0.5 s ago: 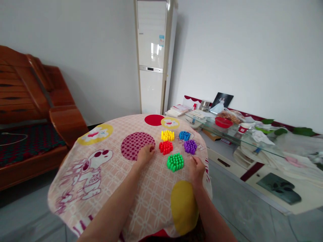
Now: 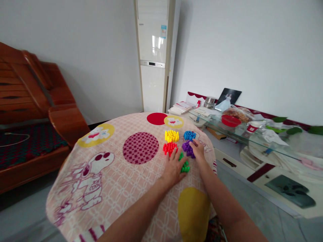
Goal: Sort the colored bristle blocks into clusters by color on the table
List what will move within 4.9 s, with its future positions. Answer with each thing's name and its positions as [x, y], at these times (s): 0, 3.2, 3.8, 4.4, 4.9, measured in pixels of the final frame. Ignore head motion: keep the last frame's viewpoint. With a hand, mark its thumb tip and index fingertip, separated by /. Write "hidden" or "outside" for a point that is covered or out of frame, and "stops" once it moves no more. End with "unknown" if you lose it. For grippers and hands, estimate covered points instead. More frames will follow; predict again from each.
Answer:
bunch of green blocks: [184, 164] [148, 179] [148, 179] [155, 170] [154, 168]
bunch of purple blocks: [189, 149] [160, 165] [156, 163] [166, 171] [164, 163]
bunch of red blocks: [170, 148] [145, 154] [144, 142] [141, 144] [141, 143]
bunch of blue blocks: [190, 135] [159, 144] [144, 149] [156, 144] [158, 143]
right hand: [190, 143]/[191, 140] [154, 137]/[154, 137] [151, 150]/[147, 148] [148, 162]/[140, 159] [159, 136]/[158, 136]

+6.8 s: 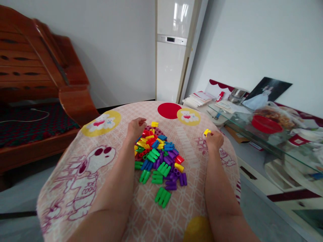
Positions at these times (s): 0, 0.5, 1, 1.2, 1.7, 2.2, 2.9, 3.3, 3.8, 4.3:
yellow block: [154, 124] [156, 125] [159, 126] [160, 128] [166, 132] [181, 131] [203, 136] stops
yellow block: hidden hidden hidden [129, 148] [129, 148] [129, 148] [129, 148] [129, 151] [158, 134] [151, 146]
left hand: [146, 125]/[147, 121] [156, 130]/[158, 130] [157, 130]/[159, 127] [160, 133]/[161, 126] [164, 134]/[166, 130] [167, 131]/[169, 127] [134, 138]/[132, 136] [134, 148]/[136, 141] [157, 135]/[158, 130] [129, 137]/[130, 135]
right hand: [209, 134]/[208, 134] [189, 130]/[188, 130] [181, 133]/[180, 132] [179, 135]/[176, 133] [177, 135]/[174, 131] [186, 132]/[184, 131] [205, 133]/[206, 133] [191, 130]/[191, 130] [166, 135]/[164, 134] [155, 146]/[150, 141]

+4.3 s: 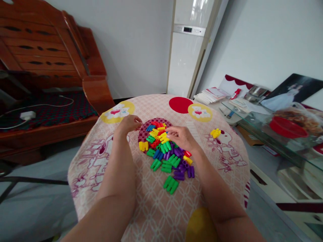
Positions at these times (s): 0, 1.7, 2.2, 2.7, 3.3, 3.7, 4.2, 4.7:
yellow block: [163, 136] [204, 137] [214, 132] stops
left hand: [142, 126]/[142, 125] [149, 120]/[150, 118] [149, 120]/[150, 118] [150, 120]/[151, 119] [156, 131]/[158, 129] [155, 132]/[154, 132] [157, 128]/[155, 126] [158, 128]/[155, 126]
right hand: [166, 137]/[162, 132] [207, 137]/[205, 136] [215, 134]/[215, 134] unknown

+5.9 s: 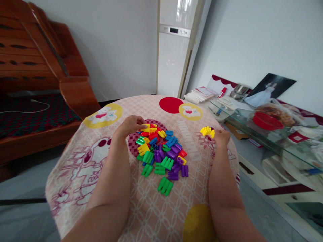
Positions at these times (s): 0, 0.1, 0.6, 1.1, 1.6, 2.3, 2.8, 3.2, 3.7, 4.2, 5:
yellow block: [146, 128] [146, 128] [154, 125] [172, 127] [199, 128] [209, 130] [210, 131] [210, 131] [212, 134] [213, 136] [212, 132]
left hand: [149, 128]/[144, 126] [149, 127]/[144, 126] [157, 124]/[153, 123] [173, 130]/[171, 128] [176, 127]/[174, 125] [171, 124]/[169, 123] stops
right hand: [216, 129]/[214, 132] [216, 129]/[213, 132] [215, 123]/[212, 125] [172, 130]/[172, 133] [201, 127]/[201, 128] [214, 131]/[211, 128] [215, 131]/[212, 129] [215, 132]/[212, 130] [216, 133]/[212, 132] [218, 136]/[218, 138] [216, 133]/[212, 132]

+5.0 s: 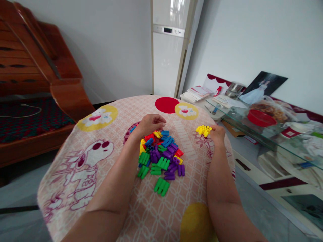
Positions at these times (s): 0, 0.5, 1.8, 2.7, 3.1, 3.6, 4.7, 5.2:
yellow block: [157, 134] [157, 134] [156, 133] [209, 138] [207, 136] hidden [206, 135] hidden
yellow block: hidden [149, 132] hidden [148, 127] [148, 127] [148, 127] [173, 128] [203, 132]
left hand: [166, 126]/[165, 124] [162, 123]/[160, 121] [152, 131]/[153, 130] [147, 124]/[147, 123] [147, 124]/[148, 123] [148, 125]/[148, 123] [165, 128]/[165, 128] [163, 126]/[163, 126]
right hand: [212, 132]/[208, 131] [214, 131]/[211, 128] [160, 136]/[159, 136] [214, 140]/[214, 139] [211, 139]/[210, 136] unknown

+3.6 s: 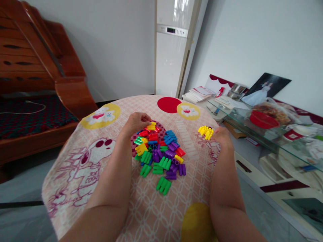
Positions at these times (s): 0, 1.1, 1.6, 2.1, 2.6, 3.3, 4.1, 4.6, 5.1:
yellow block: [151, 126] [175, 128] [205, 132] [205, 133] hidden hidden hidden hidden hidden
yellow block: [141, 149] [141, 149] [141, 149] [141, 149] [141, 149] [139, 149] [195, 127] [198, 130] [199, 131]
left hand: [150, 124]/[150, 122] [168, 127]/[168, 128] [166, 126]/[166, 126] [165, 125]/[165, 125] [151, 114]/[150, 114] [131, 104]/[130, 105] stops

